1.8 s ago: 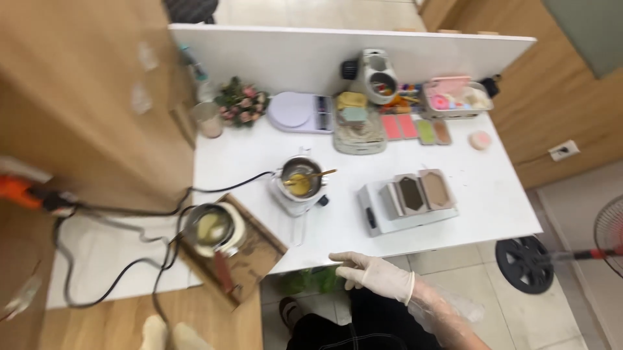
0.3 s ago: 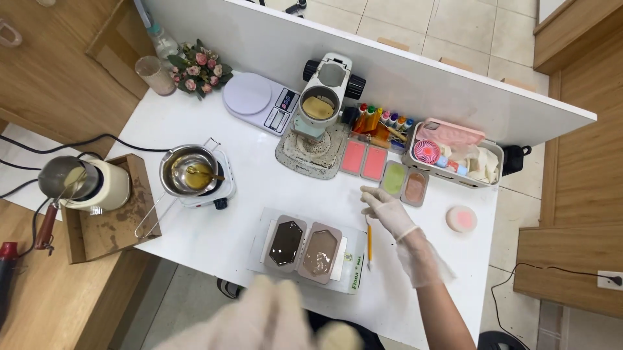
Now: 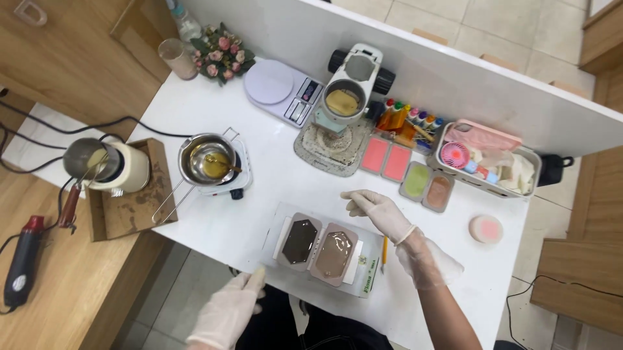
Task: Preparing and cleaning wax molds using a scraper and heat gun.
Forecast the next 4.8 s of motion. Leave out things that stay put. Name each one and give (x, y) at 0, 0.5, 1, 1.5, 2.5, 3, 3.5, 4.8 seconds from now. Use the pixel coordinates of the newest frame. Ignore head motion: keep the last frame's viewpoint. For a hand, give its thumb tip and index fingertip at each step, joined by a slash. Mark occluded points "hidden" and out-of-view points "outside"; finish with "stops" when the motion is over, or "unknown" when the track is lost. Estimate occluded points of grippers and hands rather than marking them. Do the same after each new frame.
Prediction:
left hand: (261, 271)/(258, 278) (266, 260)/(282, 261) (268, 261)/(285, 260) (270, 260)/(286, 257) (267, 259)/(279, 255) (271, 259)/(277, 256) (274, 259)/(277, 257) (283, 260)/(286, 260)
right hand: (356, 196)/(346, 194) (303, 200)/(301, 205) (304, 207)/(302, 207) (302, 212)/(296, 208) (301, 213)/(296, 209) (299, 212)/(297, 210) (300, 212)/(299, 211) (343, 204)/(340, 207)

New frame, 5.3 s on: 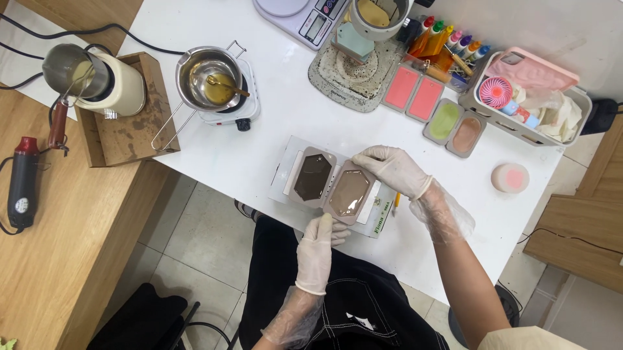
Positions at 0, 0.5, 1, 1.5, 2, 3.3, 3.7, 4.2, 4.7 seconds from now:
hexagonal mold with light brown wax: (349, 192) (348, 194) (352, 198) (357, 198) (360, 199) (365, 211) (365, 217) (362, 217) (369, 217)
left hand: (327, 217)/(338, 222) (327, 214)/(338, 221) (329, 215)/(337, 221) (332, 214)/(339, 217) (337, 229)/(331, 208) (338, 231)/(335, 206) (338, 229)/(335, 207) (337, 230)/(338, 205) (340, 227)/(340, 204)
right hand: (356, 160)/(353, 165) (349, 160)/(349, 170) (357, 165)/(355, 174) (369, 166)/(365, 172) (380, 170)/(374, 176) (395, 197)/(386, 194) (396, 207)/(387, 206) (397, 211)/(387, 207) (403, 215)/(392, 209)

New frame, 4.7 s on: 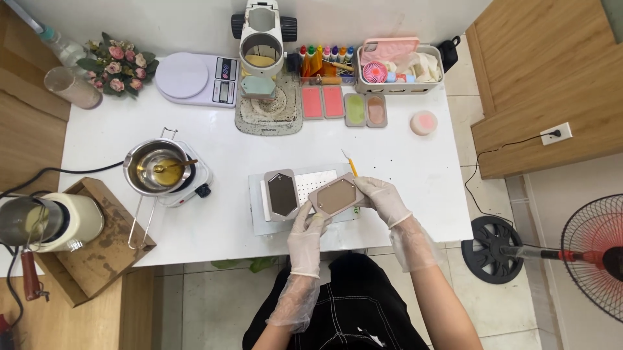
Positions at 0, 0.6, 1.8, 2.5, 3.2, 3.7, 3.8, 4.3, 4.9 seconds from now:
hexagonal mold with light brown wax: (337, 196) (346, 199) (425, 208) (460, 211) (471, 208) (465, 208) (464, 209) stops
left hand: (320, 217)/(311, 202) (335, 220)/(323, 205) (417, 224)/(404, 210) (456, 217)/(447, 202) (467, 214)/(459, 199) (461, 214)/(451, 201) (460, 214)/(451, 200) (462, 212)/(452, 198) (457, 214)/(444, 198)
right hand: (360, 180)/(351, 183) (369, 180)/(360, 184) (448, 193)/(436, 197) (480, 204)/(468, 206) (493, 204)/(481, 205) (486, 204)/(474, 205) (484, 204)/(473, 205) (482, 203)/(471, 205) (475, 204)/(465, 205)

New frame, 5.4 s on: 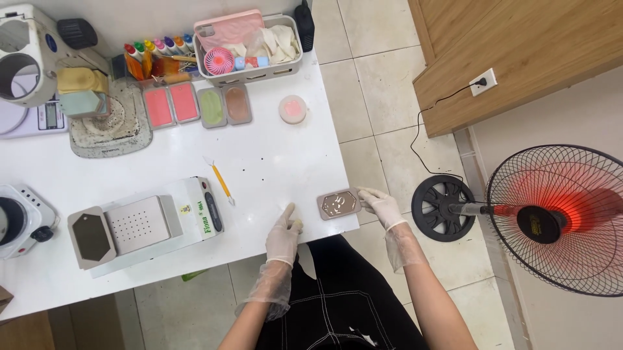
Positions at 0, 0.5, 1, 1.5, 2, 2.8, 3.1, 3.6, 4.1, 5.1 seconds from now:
left hand: (298, 222)/(290, 205) (289, 224)/(282, 207) (295, 226)/(289, 209) (299, 230)/(295, 217) (298, 233)/(295, 220) stops
right hand: (361, 194)/(358, 191) (343, 201)/(345, 202) (346, 204)/(343, 198) (363, 197)/(357, 189) (340, 190)/(338, 187) (339, 195)/(339, 191) (337, 191)/(338, 189) (338, 196)/(340, 191) (338, 196)/(340, 192) (365, 174)/(354, 180)

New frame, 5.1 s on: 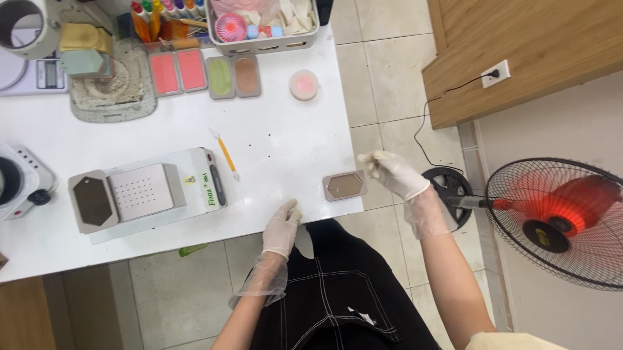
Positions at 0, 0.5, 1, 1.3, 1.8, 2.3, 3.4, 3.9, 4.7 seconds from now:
hexagonal mold with light brown wax: (345, 186) (345, 186) (345, 185) (346, 185) (346, 184) (345, 184) (338, 186) (331, 180) (315, 174)
left hand: (299, 213)/(293, 201) (301, 210)/(295, 199) (302, 210)/(298, 198) (300, 209)/(296, 198) (300, 208)/(296, 198) (300, 208)/(296, 198) (313, 189)/(319, 191) (301, 179)/(306, 180) (288, 185)/(295, 186)
right hand: (372, 156)/(359, 162) (396, 171)/(371, 179) (364, 182)/(367, 177) (364, 179)/(366, 177) (366, 180)/(368, 177) (376, 176)/(370, 177) (365, 186)/(360, 187) (354, 182)/(348, 185) (340, 179)/(334, 180)

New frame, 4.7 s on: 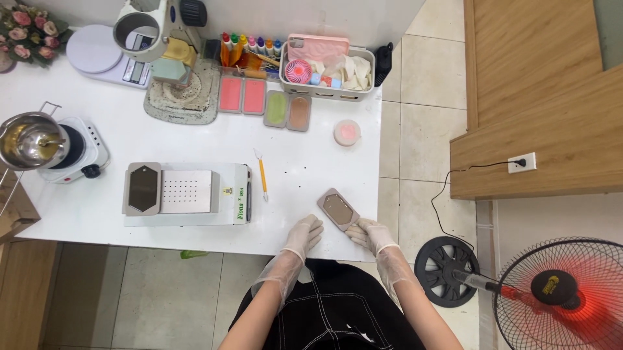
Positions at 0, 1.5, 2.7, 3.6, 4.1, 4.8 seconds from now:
hexagonal mold with light brown wax: (338, 210) (326, 189) (326, 182) (325, 155) (324, 141) (325, 125)
left hand: (312, 215)/(316, 217) (301, 210)/(304, 209) (307, 199)/(315, 200) (306, 171)/(314, 173) (304, 155)/(312, 157) (297, 135)/(308, 143)
right hand: (361, 220)/(354, 220) (339, 210)/(331, 208) (337, 200)/(333, 204) (336, 172)/(332, 176) (334, 159)/(329, 163) (332, 144)/(327, 146)

